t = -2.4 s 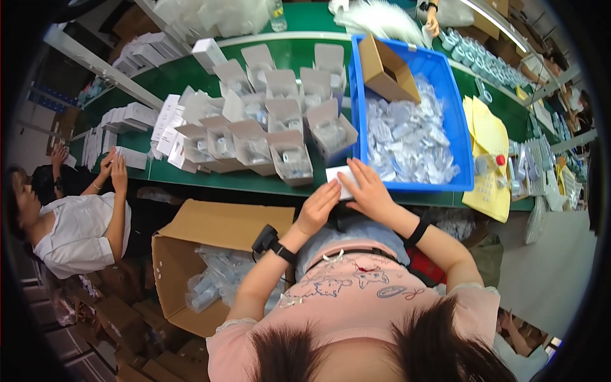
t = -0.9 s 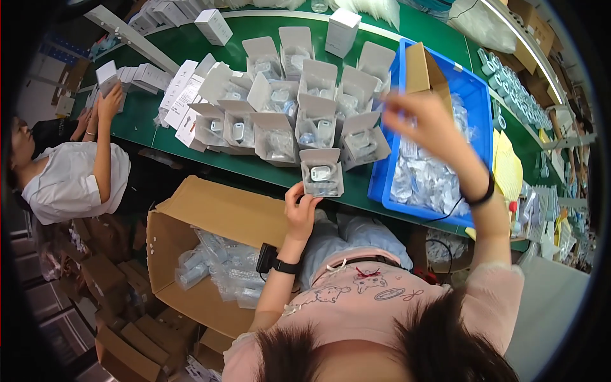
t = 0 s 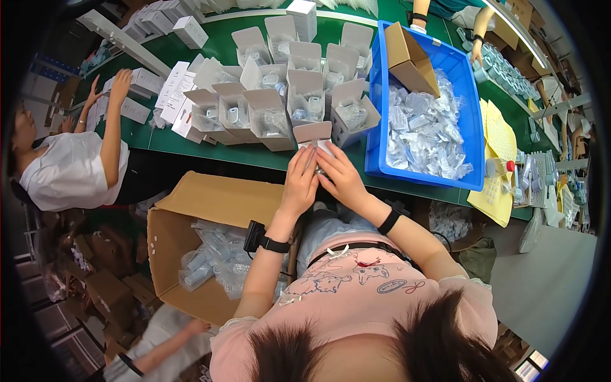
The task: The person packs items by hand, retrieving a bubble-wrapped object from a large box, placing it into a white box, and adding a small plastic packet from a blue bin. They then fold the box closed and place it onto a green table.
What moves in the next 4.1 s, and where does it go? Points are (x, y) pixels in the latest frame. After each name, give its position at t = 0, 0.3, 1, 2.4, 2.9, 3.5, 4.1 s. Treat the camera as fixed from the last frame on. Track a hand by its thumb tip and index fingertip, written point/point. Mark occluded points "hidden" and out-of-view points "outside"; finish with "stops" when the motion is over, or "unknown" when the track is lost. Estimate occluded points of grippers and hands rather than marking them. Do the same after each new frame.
white product box: (313, 145) (313, 149) (317, 158) stops
left hand: (315, 175)/(316, 153) (308, 153)/(302, 135) (316, 174)/(316, 156) (310, 179)/(315, 164) (314, 176)/(316, 162) (324, 177)/(326, 163) (323, 174)/(326, 161)
right hand: (325, 174)/(322, 156) (323, 172)/(317, 158) (332, 171)/(325, 155) (332, 176)/(324, 163) (332, 174)/(328, 164) (334, 178)/(338, 167) (328, 175)/(330, 144)

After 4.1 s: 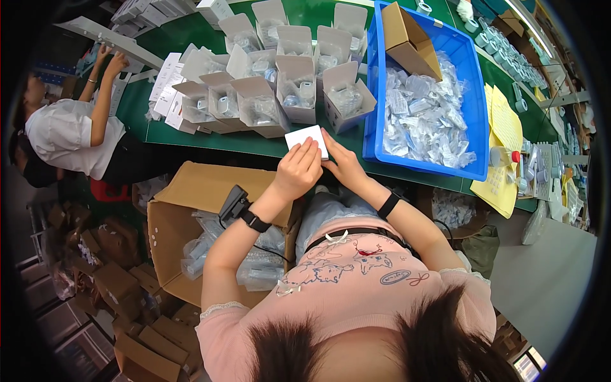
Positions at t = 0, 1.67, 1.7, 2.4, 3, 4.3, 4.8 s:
white product box: (306, 143) (309, 141) (309, 141) (311, 140) (317, 139) (318, 137) (316, 134)
left hand: (317, 161)/(319, 148) (310, 162)/(315, 142) (310, 161)/(315, 142) (312, 161)/(315, 144) (319, 150)/(320, 130) (307, 117)/(313, 108) (314, 155)/(312, 143)
right hand: (322, 161)/(324, 130) (335, 156)/(325, 145) (334, 156)/(325, 145) (337, 165)/(326, 149) (320, 159)/(324, 120) (325, 154)/(329, 118) (331, 159)/(321, 138)

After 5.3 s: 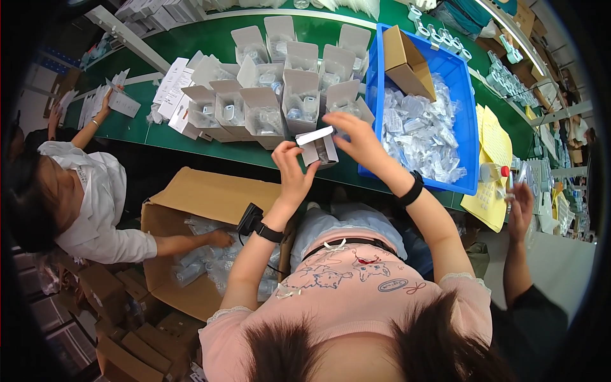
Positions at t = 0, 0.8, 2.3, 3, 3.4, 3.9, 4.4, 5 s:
white product box: (318, 148) (318, 148) (316, 150) (316, 152) (317, 147) (320, 151) (303, 139) (301, 138)
left hand: (315, 160)/(303, 146) (319, 165)/(324, 147) (315, 167)/(322, 151) (312, 170)/(317, 159) (314, 167)/(319, 156) (330, 171)/(335, 160) (307, 160)/(311, 148) (350, 124)/(337, 107)
right hand: (338, 139)/(329, 121) (327, 170)/(320, 157) (336, 164)/(329, 151) (337, 169)/(332, 161) (336, 168)/(335, 157) (327, 174)/(333, 147) (314, 161)/(320, 139) (368, 118)/(365, 105)

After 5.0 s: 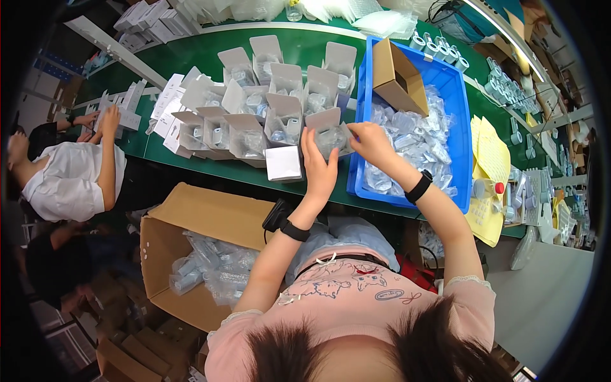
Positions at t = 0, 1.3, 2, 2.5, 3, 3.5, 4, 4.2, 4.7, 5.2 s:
left hand: (329, 148)/(316, 131) (333, 146)/(332, 133) (332, 134)/(319, 109) (335, 141)/(334, 132) (328, 122)/(328, 123) (329, 120)/(328, 123) (338, 155)/(337, 138) (340, 157)/(339, 133) (339, 150)/(340, 126) (333, 133)/(336, 124)
right hand: (350, 140)/(347, 126) (342, 146)/(339, 134) (344, 163)/(341, 132) (362, 148)/(351, 131) (340, 162)/(328, 141) (341, 162)/(330, 141) (368, 150)/(357, 140) (367, 144)/(357, 132) (364, 143)/(356, 124) (344, 160)/(331, 140)

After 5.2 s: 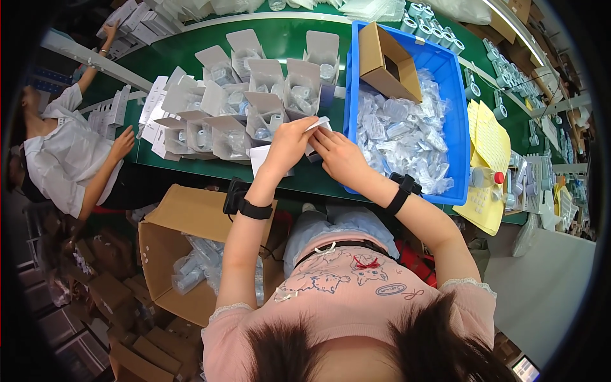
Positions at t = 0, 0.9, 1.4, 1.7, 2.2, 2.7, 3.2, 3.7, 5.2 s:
left hand: (312, 131)/(316, 121) (323, 156)/(319, 128) (323, 153)/(322, 128) (321, 150)/(321, 128) (322, 150)/(322, 130) (314, 156)/(315, 136) (323, 155)/(323, 140) (322, 166)/(324, 149) (235, 316)/(218, 323)
right hand: (327, 158)/(312, 138) (344, 144)/(330, 130) (337, 148)/(324, 127) (337, 145)/(325, 127) (343, 147)/(330, 131) (346, 153)/(335, 130) (343, 166)/(335, 150) (346, 168)/(337, 140) (225, 315)/(207, 287)

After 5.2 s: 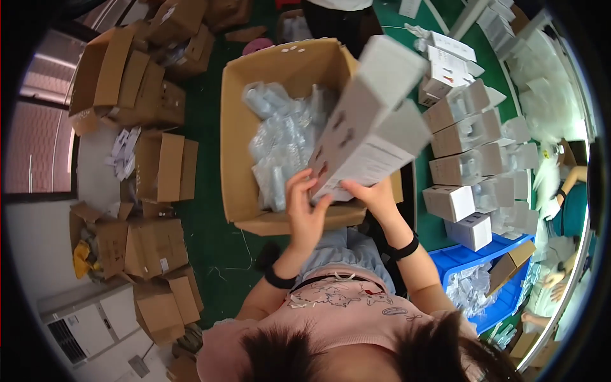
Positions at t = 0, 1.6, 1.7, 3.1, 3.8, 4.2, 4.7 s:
white product box: (450, 202) (450, 202) (450, 202) (450, 202) (450, 202) (450, 202) (454, 183)
white product box: (470, 230) (470, 230) (470, 230) (470, 230) (470, 230) (470, 230) (475, 213)
white product box: (363, 138) (269, 133) (276, 132) (473, 232) (471, 233) (467, 226) (467, 226)
bubble-wrapped item: hidden (297, 112) (312, 114) (470, 233) (467, 227) stops
small plastic packet: hidden hidden hidden (480, 251) (488, 231) (462, 229) (462, 229)
left hand: (329, 197)/(305, 174) (260, 131)/(214, 89) (265, 132)/(220, 86) (457, 243)/(474, 222) (470, 225)/(472, 221) (469, 209)/(478, 205) (453, 190)/(476, 188)
right hand: (343, 190)/(352, 148) (292, 135)/(304, 121) (310, 134)/(323, 119) (473, 254)/(479, 252) (483, 258)/(489, 256) (483, 246)/(493, 238) (477, 234)/(496, 214)

